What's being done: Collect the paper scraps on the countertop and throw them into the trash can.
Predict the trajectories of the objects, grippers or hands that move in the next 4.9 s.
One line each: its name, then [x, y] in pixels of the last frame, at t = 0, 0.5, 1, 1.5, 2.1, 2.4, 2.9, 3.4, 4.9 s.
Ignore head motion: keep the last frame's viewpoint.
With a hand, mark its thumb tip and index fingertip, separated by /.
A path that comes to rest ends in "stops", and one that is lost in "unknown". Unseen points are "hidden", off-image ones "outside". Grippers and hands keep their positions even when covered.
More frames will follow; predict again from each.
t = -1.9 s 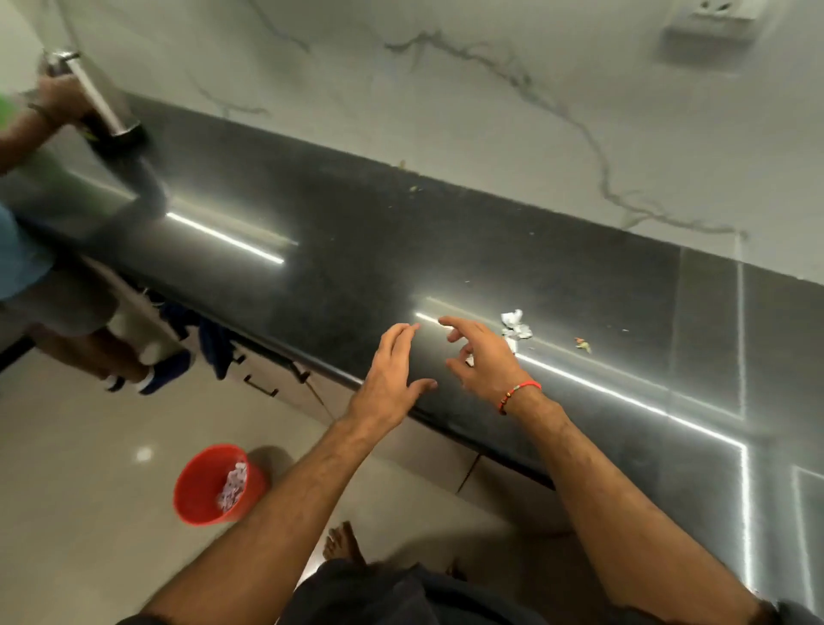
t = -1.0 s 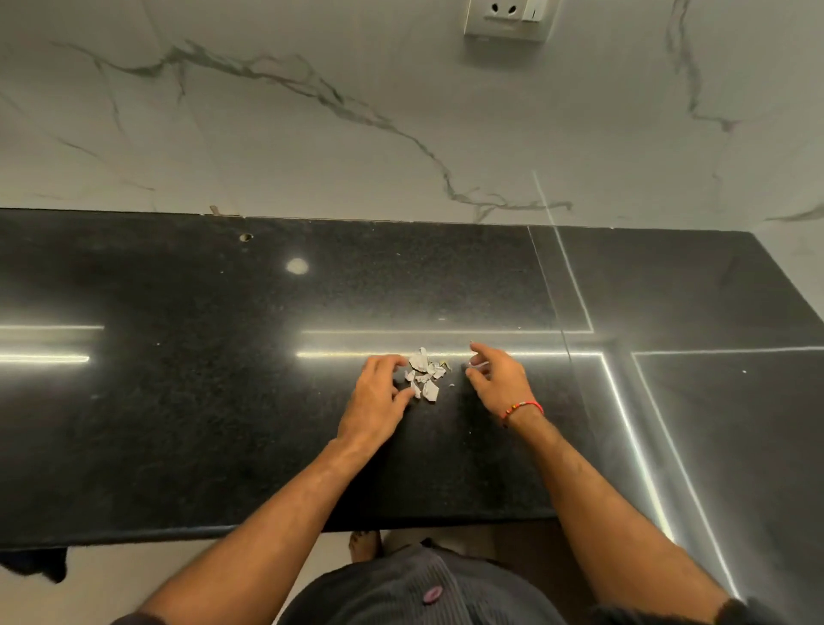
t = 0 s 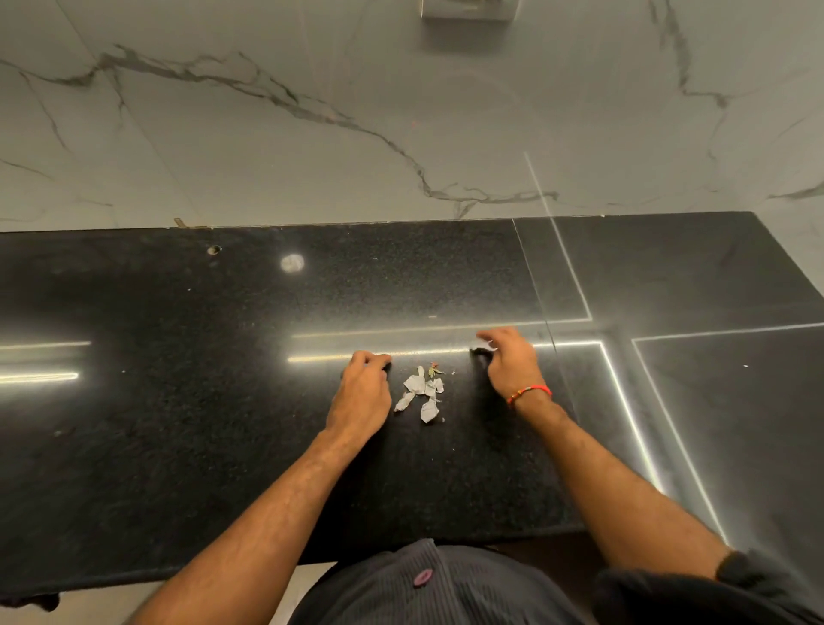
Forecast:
bunch of white paper scraps: [424, 392] [426, 394] [425, 398] [427, 397] [335, 421] [207, 526] outside outside hidden
left hand: [381, 372]/[387, 357] [409, 383]/[419, 368] [425, 423]/[409, 373] [414, 399]/[415, 396] [338, 439]/[331, 437] [197, 565]/[191, 562] outside outside outside
right hand: [504, 361]/[490, 338] [457, 398]/[432, 365] [432, 430]/[425, 367] [433, 402]/[425, 395] [349, 423]/[343, 416] [206, 551]/[195, 546] outside outside outside

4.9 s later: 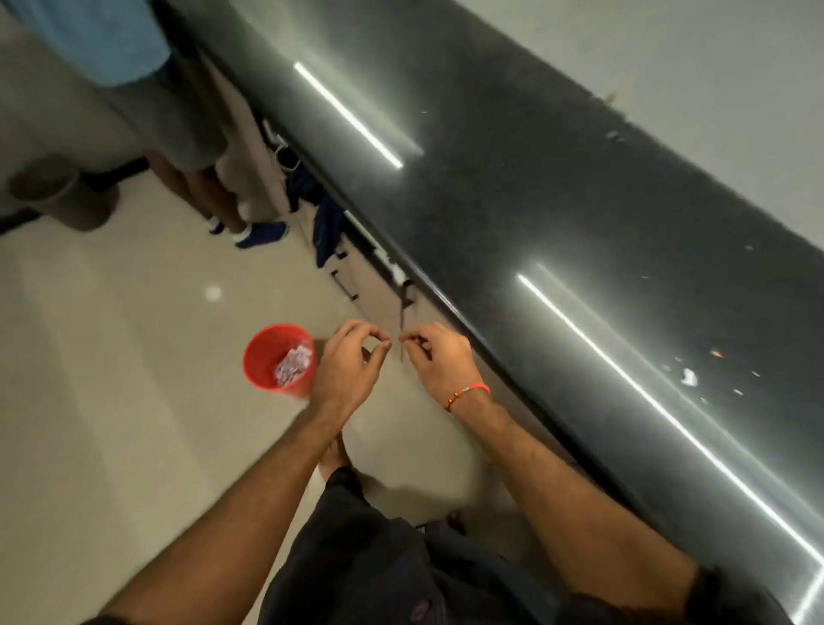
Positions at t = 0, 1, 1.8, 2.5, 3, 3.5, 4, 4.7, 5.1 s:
tiny white paper bits: [689, 378] [689, 378] [689, 378] [689, 378] [689, 378] [690, 385] [691, 384] [657, 348] [612, 362]
left hand: [387, 342]/[384, 340] [672, 384]/[691, 369] [698, 342]/[709, 341] [674, 337]/[692, 337] [673, 351]/[684, 355] [694, 375]/[701, 367] [680, 391]/[691, 391] [652, 338]/[665, 340] [608, 351]/[617, 349]
right hand: [409, 344]/[400, 339] [705, 413]/[693, 393] [756, 409]/[749, 379] [711, 403]/[695, 371] [707, 393]/[699, 367] [733, 419]/[714, 382] [744, 424]/[724, 393] [680, 388]/[679, 371] [693, 404]/[683, 396]

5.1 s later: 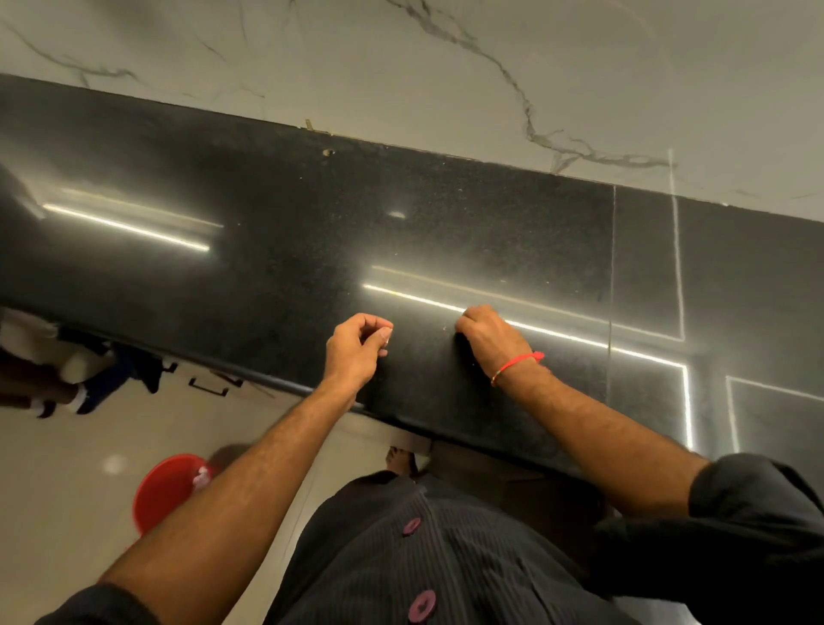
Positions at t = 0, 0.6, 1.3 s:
tiny white paper bits: [385, 341] [297, 430] outside
left hand: [381, 334]/[386, 328] [307, 397]/[309, 394] [63, 529]/[69, 519]
right hand: [469, 333]/[463, 330] [341, 382]/[339, 369] [66, 525]/[63, 518]

